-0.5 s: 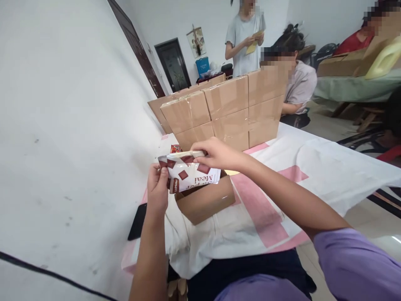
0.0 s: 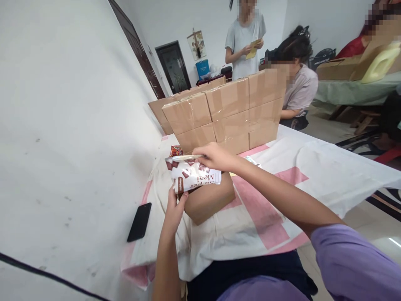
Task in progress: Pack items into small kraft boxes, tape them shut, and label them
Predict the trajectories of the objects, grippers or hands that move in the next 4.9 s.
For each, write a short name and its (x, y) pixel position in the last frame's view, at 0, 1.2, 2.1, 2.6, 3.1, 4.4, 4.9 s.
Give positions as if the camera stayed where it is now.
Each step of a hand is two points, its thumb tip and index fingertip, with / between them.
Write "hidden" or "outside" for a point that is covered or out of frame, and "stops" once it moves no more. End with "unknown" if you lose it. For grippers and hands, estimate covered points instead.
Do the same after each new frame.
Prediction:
small kraft box: (210, 199) (209, 195) (210, 195) (211, 192) stops
white and brown snack pouch: (193, 174) (204, 185) (204, 185) hidden hidden hidden hidden
left hand: (186, 192)/(182, 184) (186, 198)/(186, 189) (188, 199)/(179, 184) (211, 204)/(203, 188) stops
right hand: (199, 158)/(195, 161) (230, 183)/(224, 180) (225, 182)/(222, 166) (256, 158)/(256, 161) unknown

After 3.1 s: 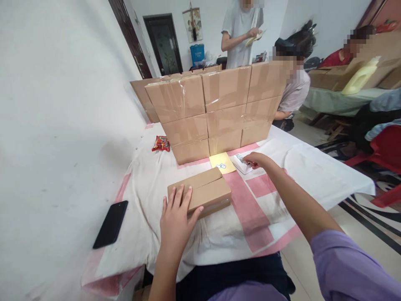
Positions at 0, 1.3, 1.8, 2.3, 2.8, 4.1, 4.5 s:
strip of clear tape: hidden hidden hidden (236, 182) (201, 184) (197, 186) (199, 183)
left hand: (198, 205)/(190, 188) (197, 206)/(190, 189) (199, 204)/(191, 189) (195, 213)/(190, 195) (202, 215)/(196, 198) (219, 212)/(200, 194) (216, 213)/(200, 194)

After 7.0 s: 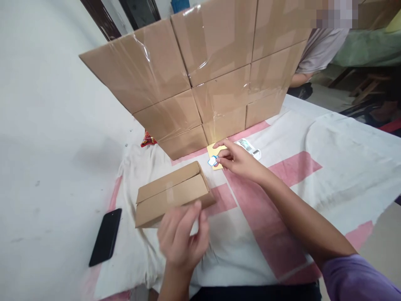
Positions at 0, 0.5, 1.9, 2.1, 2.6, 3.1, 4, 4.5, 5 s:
blue-bordered white label: (214, 161) (211, 176) (228, 184) (228, 185) (231, 189) (260, 154) (257, 153) (241, 164) (197, 149)
blue-bordered white label: hidden hidden (225, 186) (226, 188) (228, 191) (247, 223) (223, 168) (218, 156) (218, 156)
left hand: (194, 215)/(195, 207) (205, 181)/(206, 189) (215, 194)/(217, 184) (216, 196)/(227, 192) (222, 199)/(230, 201) (232, 218)/(245, 222) (225, 160)/(219, 157) (165, 164)/(163, 161) (160, 192)/(162, 191)
right hand: (218, 160)/(214, 152) (219, 171)/(213, 165) (234, 182)/(233, 175) (233, 183)/(232, 176) (234, 182)/(233, 175) (256, 157)/(259, 152) (261, 152)/(264, 147) (243, 164)/(240, 163) (201, 163)/(199, 143)

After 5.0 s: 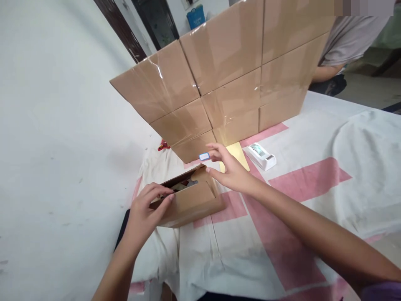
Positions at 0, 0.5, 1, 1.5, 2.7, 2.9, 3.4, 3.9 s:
blue-bordered white label: (204, 156) (197, 166) (201, 170) (201, 171) (203, 172) (203, 171) (203, 170) (210, 162)
left hand: (170, 195)/(172, 194) (176, 192)/(177, 194) (179, 192)/(179, 192) (180, 188)/(177, 188) (188, 207)/(185, 194) (199, 216)/(186, 195) (199, 211)/(181, 189) (190, 210)/(177, 187)
right hand: (208, 169)/(206, 150) (201, 170)/(200, 156) (203, 173)/(202, 159) (201, 174)/(201, 160) (203, 173)/(200, 160) (203, 172)/(199, 160) (202, 173)/(199, 161) (209, 165)/(208, 160)

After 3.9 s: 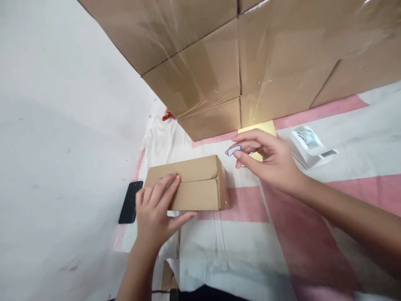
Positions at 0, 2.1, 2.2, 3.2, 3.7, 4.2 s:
small kraft box: (187, 186) (183, 194) (185, 192) (185, 192) (355, 256) outside
blue-bordered white label: (234, 150) (214, 197) (218, 199) stops
right hand: (233, 157)/(232, 148) (219, 185)/(217, 169) (220, 180)/(221, 172) (218, 229)/(219, 169) unknown

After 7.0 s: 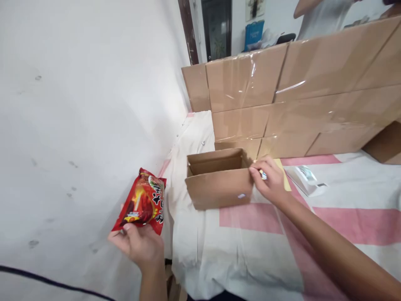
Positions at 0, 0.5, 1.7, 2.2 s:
small kraft box: (219, 178) (249, 195) (265, 198) (265, 200)
red noodle packet: (142, 203) (247, 160) hidden hidden
left hand: (129, 222)/(123, 215) (186, 172)/(183, 164) (238, 240)/(233, 202) (241, 210)/(245, 196)
right hand: (252, 168)/(250, 173) (282, 182)/(280, 177) (294, 196)/(296, 185) (319, 195)/(303, 194)

